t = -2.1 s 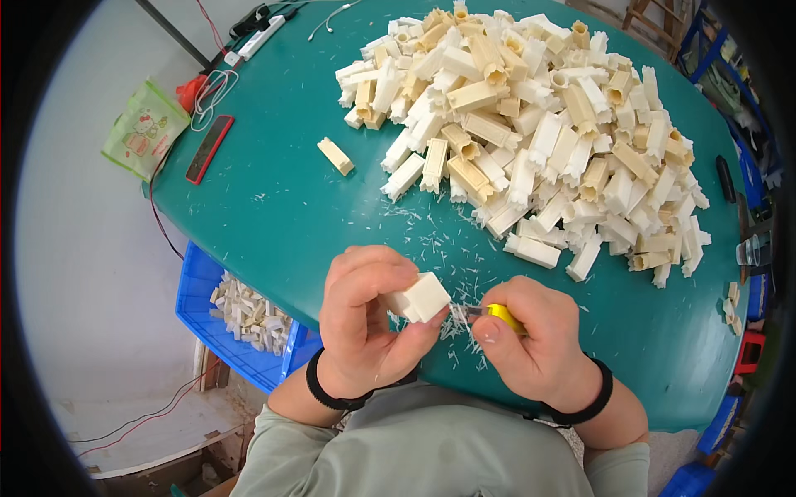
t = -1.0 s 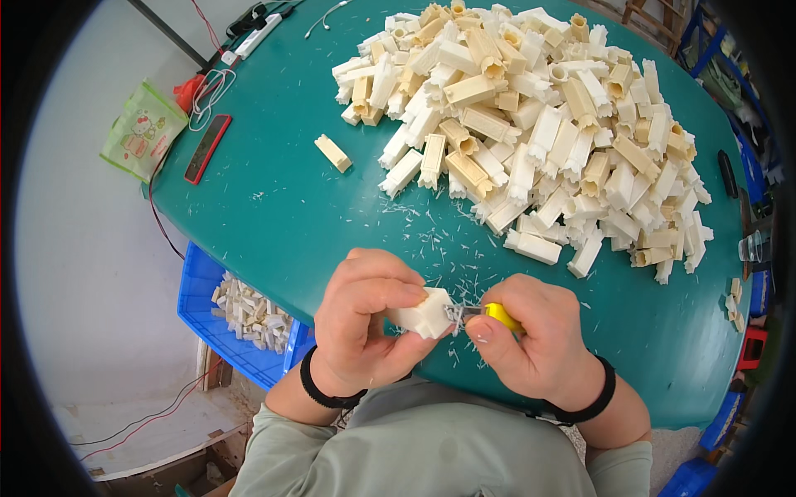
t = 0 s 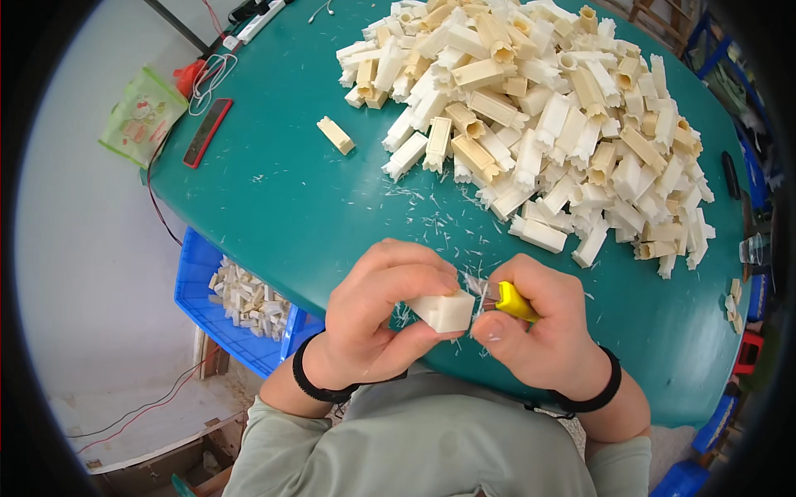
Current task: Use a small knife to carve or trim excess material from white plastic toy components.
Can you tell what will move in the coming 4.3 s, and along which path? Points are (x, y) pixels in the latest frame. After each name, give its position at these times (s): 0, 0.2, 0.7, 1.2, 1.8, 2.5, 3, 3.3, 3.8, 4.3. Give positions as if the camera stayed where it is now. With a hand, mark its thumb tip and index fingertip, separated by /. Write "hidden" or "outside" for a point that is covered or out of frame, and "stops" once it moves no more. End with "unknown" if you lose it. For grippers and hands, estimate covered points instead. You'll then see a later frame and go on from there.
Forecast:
small yellow-handled knife: (507, 297) (517, 283) (497, 312) (503, 309) (518, 286) (500, 307) (517, 277) (509, 292) (495, 316) (501, 305)
ivory plastic toy piece: (444, 309) (444, 315) (420, 299) (427, 306) (426, 302) (422, 298) (425, 315) (423, 280) (419, 296) (420, 310)
left hand: (455, 325)/(450, 283) (449, 317)/(450, 285) (444, 312)/(415, 274) (446, 318)/(424, 279) (452, 333)/(434, 287) (443, 313)/(419, 272) (458, 342)/(425, 281) (450, 317)/(416, 253) (446, 327)/(423, 271) (443, 346)/(427, 297)
right hand: (466, 326)/(501, 313) (471, 306)/(505, 299) (457, 333)/(496, 319) (459, 330)/(511, 314) (480, 305)/(516, 303) (460, 327)/(504, 318) (486, 288)/(518, 299) (475, 307)/(509, 306) (456, 339)/(498, 322) (457, 329)/(508, 311)

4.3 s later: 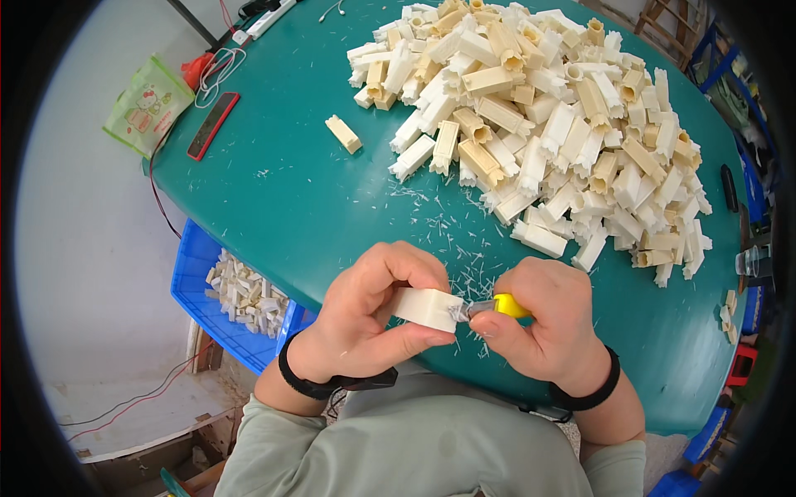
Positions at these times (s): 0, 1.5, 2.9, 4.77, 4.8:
small yellow-handled knife: (504, 304) (487, 260) (498, 307) (514, 277) (513, 277)
ivory plastic toy piece: (425, 307) (408, 284) (466, 253) (331, 218) (331, 218)
left hand: (447, 343)/(434, 293) (431, 313)/(386, 256) (436, 299)/(426, 275) (333, 142)/(345, 125) (333, 142)/(345, 126)
right hand: (461, 327)/(510, 311) (483, 274)/(511, 296) (468, 324)/(488, 313) (494, 289)/(504, 295) (494, 289)/(504, 294)

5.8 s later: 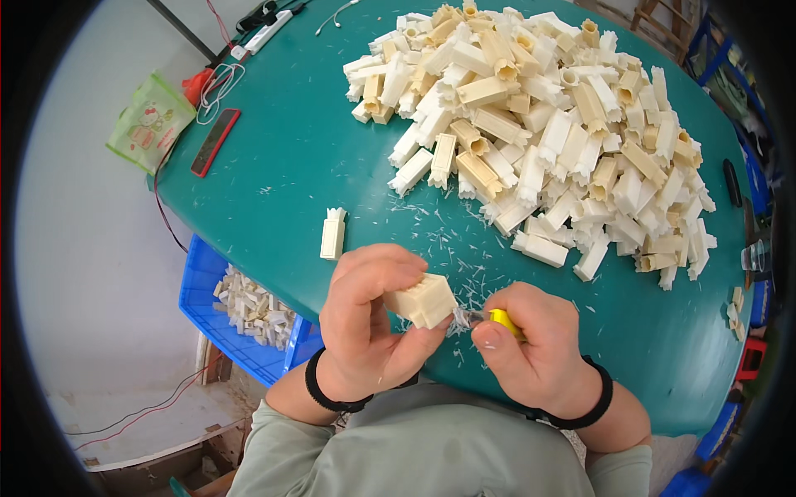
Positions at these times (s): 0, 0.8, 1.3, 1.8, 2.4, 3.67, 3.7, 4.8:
small yellow-handled knife: (498, 318) (495, 323) (507, 302) (495, 328) (505, 306) (521, 277) (522, 276) (489, 312)
beige plastic toy piece: (420, 301) (419, 318) (435, 346) (409, 340) (404, 335) (401, 383) (400, 377) (410, 311)
left hand: (443, 315)/(414, 273) (444, 333)/(414, 291) (448, 361)/(443, 321) (434, 354)/(423, 311) (454, 362)/(430, 296) (420, 387)/(419, 339) (420, 397)/(421, 350) (403, 304)/(405, 290)
right hand: (465, 334)/(495, 332) (457, 338)/(501, 332) (475, 314)/(510, 317) (457, 345)/(502, 330) (478, 318)/(506, 320) (480, 304)/(517, 301) (488, 289)/(522, 292) (463, 324)/(492, 331)

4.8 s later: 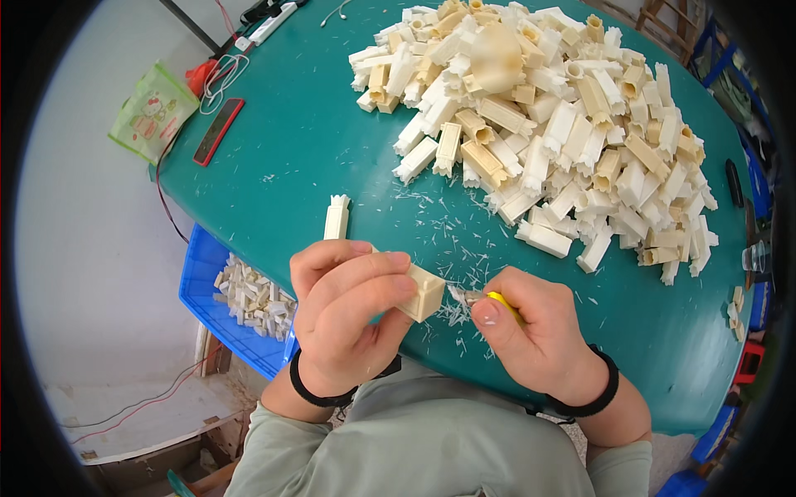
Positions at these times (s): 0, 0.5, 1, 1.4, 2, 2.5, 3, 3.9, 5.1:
small yellow-handled knife: (494, 298) (501, 273) (529, 309) (533, 302) (543, 307) (552, 301) (491, 318) (491, 321) (510, 276)
beige plastic toy piece: (418, 291) (409, 302) (449, 317) (448, 305) (459, 312) (429, 284) (448, 263) (448, 259) (350, 214)
left hand: (407, 289)/(410, 273) (410, 297)/(407, 306) (452, 328)/(434, 299) (454, 318)/(444, 291) (453, 334)/(446, 249) (427, 306)/(408, 265) (428, 319)/(416, 305) (437, 317)/(418, 310) (358, 204)/(346, 179)
right hand: (468, 310)/(496, 319) (477, 280)/(511, 299) (481, 312)/(481, 286) (490, 316)/(497, 289) (486, 319)/(489, 284) (516, 309)/(506, 286) (458, 337)/(482, 323) (455, 340)/(491, 329) (491, 288)/(507, 299)

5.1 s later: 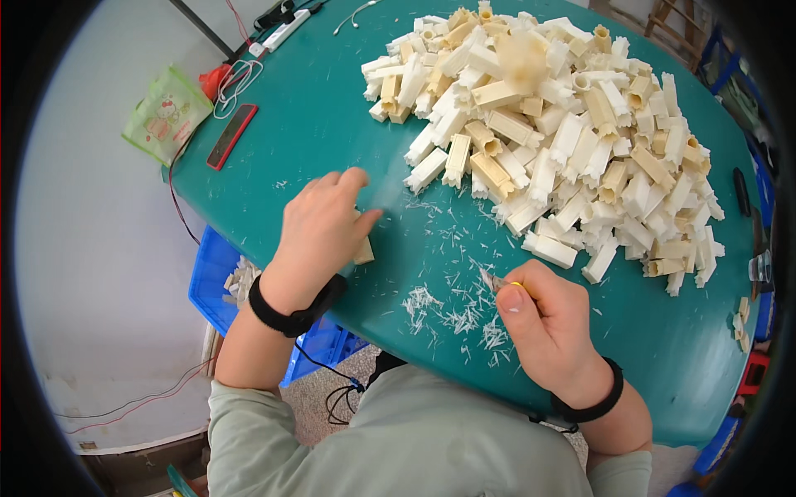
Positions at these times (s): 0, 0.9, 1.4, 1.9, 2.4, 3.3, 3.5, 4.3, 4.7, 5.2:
small yellow-handled knife: (514, 286) (534, 313) (508, 317) (504, 317) (504, 317) (506, 318) (498, 329) (516, 294) (500, 307) (506, 291)
white plastic toy piece: (425, 170) (470, 293) (428, 299) (428, 307) (434, 318) (419, 308) (421, 313) (424, 327) (431, 302) (425, 308)
left hand: (369, 211)/(357, 187) (455, 323)/(465, 266) (450, 319)/(411, 279) (453, 320)/(409, 293) (449, 331)/(419, 301) (440, 335)/(419, 273) (437, 335)/(425, 284) (428, 372)/(442, 312) (433, 310)/(431, 282) (431, 318)/(424, 297)
right hand: (494, 297)/(510, 308) (479, 323)/(494, 284) (475, 334)/(498, 321) (470, 330)/(504, 325) (466, 332)/(508, 327) (472, 331)/(507, 323) (460, 348)/(499, 331) (487, 304)/(518, 310) (472, 318)/(502, 327) (479, 300)/(508, 316)

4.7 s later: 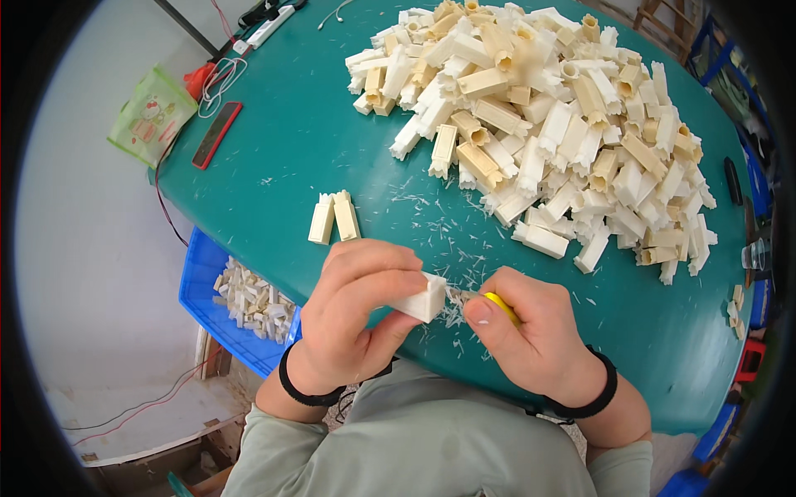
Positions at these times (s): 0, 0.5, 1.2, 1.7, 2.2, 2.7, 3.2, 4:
small yellow-handled knife: (491, 299) (498, 283) (516, 298) (488, 312) (487, 315) (492, 302) (514, 267) (530, 270)
white plastic toy piece: (420, 297) (414, 303) (455, 305) (455, 258) (452, 250) (448, 253) (368, 234) (373, 214)
ivory plastic toy piece: (443, 150) (443, 150) (443, 150) (443, 150) (443, 150) (443, 150) (443, 150) (449, 248)
left hand: (423, 305)/(419, 276) (421, 314)/(413, 292) (444, 333)/(445, 253) (424, 299)/(415, 280) (418, 302)/(416, 294) (431, 305)/(420, 298) (371, 218)/(358, 196) (426, 285)/(452, 207)
right hand: (463, 312)/(495, 320) (470, 293)/(501, 309) (464, 313)/(485, 295) (455, 333)/(482, 318) (452, 333)/(488, 327) (456, 317)/(494, 310) (497, 277)/(506, 291) (501, 281)/(510, 279)

